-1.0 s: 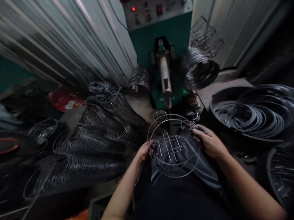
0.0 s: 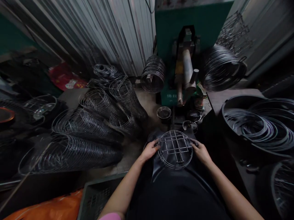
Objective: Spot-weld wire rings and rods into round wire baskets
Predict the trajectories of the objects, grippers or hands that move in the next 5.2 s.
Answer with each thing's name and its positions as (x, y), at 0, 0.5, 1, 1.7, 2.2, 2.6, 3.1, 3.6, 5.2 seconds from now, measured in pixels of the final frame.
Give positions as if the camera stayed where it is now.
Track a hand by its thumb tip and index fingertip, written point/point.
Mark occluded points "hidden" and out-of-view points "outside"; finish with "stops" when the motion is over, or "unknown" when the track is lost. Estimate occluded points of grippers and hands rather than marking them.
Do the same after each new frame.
small wire ring with rods: hidden (150, 148) (147, 147) hidden hidden (152, 148) (145, 127) (177, 135) (177, 149)
left hand: (160, 147)/(163, 138) (160, 150)/(162, 140) (170, 168)/(159, 141) (162, 147)/(162, 139) (161, 148)/(163, 140) (169, 167)/(160, 140) (141, 129)/(140, 123) (161, 137)/(160, 129) (173, 165)/(161, 139)
right hand: (189, 142)/(187, 140) (188, 145)/(186, 141) (189, 148)/(187, 143) (193, 149)/(190, 146) (192, 147)/(189, 144) (191, 149)/(189, 144) (198, 144)/(193, 142) unknown

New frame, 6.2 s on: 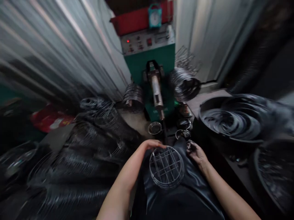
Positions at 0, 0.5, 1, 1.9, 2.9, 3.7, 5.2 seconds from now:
round wire grid basket: (166, 166) hidden hidden (166, 138) (162, 129) (162, 127) (159, 123)

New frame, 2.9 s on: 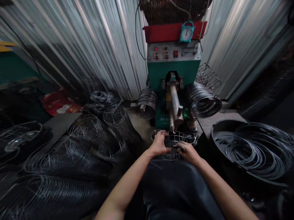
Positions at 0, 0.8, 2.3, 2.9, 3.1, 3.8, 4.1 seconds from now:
round wire grid basket: (174, 144) (173, 141) (170, 136) (173, 150) (175, 152) (173, 147) (173, 145)
left hand: (171, 150)/(169, 135) (172, 141)/(168, 129) (167, 142)/(156, 125) (171, 162)/(166, 139) (173, 162)/(172, 141) (172, 154)/(170, 139) (172, 151)/(169, 137)
right hand: (175, 148)/(172, 148) (181, 139)/(178, 137) (194, 172)/(194, 170) (182, 162)/(180, 156) (180, 157)/(177, 154) (176, 154)/(171, 152) (175, 150)/(171, 149)

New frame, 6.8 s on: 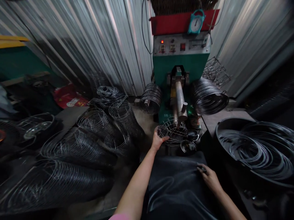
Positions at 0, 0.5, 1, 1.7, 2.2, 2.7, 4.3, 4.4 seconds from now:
round wire grid basket: (176, 141) (177, 147) (178, 144) (177, 138) (176, 136) (176, 132) hidden hidden
right hand: (197, 169)/(196, 167) (182, 152)/(180, 149) (180, 151)/(175, 146) (181, 141)/(175, 139) (183, 138)/(175, 135) (192, 149)/(191, 146) (201, 174)/(202, 173) (198, 170)/(197, 166)

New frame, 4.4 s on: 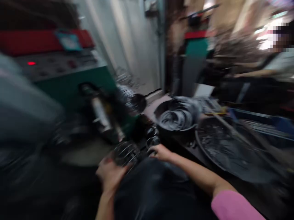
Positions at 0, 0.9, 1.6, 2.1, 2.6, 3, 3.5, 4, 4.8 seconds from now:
round wire grid basket: hidden (127, 156) (123, 150) (122, 149) (120, 142) (120, 142) (123, 147) (127, 152) (126, 158)
right hand: (152, 158)/(149, 156) (129, 164)/(125, 162) (127, 154)/(123, 156) (126, 147)/(122, 149) (141, 143)/(141, 140) (156, 145)/(157, 144) (155, 142)/(154, 143) (158, 152)/(157, 150) (132, 158)/(129, 160)

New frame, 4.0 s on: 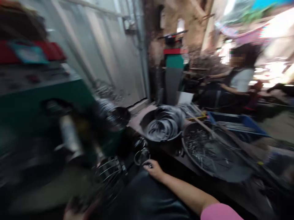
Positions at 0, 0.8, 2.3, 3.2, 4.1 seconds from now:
round wire grid basket: (108, 176) (106, 186) (102, 172) (103, 173) (100, 168)
left hand: (110, 171)/(99, 168) (111, 197)/(89, 181) (105, 180)/(87, 167) (105, 178)/(88, 166) (101, 171)/(79, 164)
right hand: (146, 168)/(145, 166) (114, 184)/(110, 187) (108, 172)/(101, 176) (111, 168)/(101, 173) (136, 172)/(136, 170)

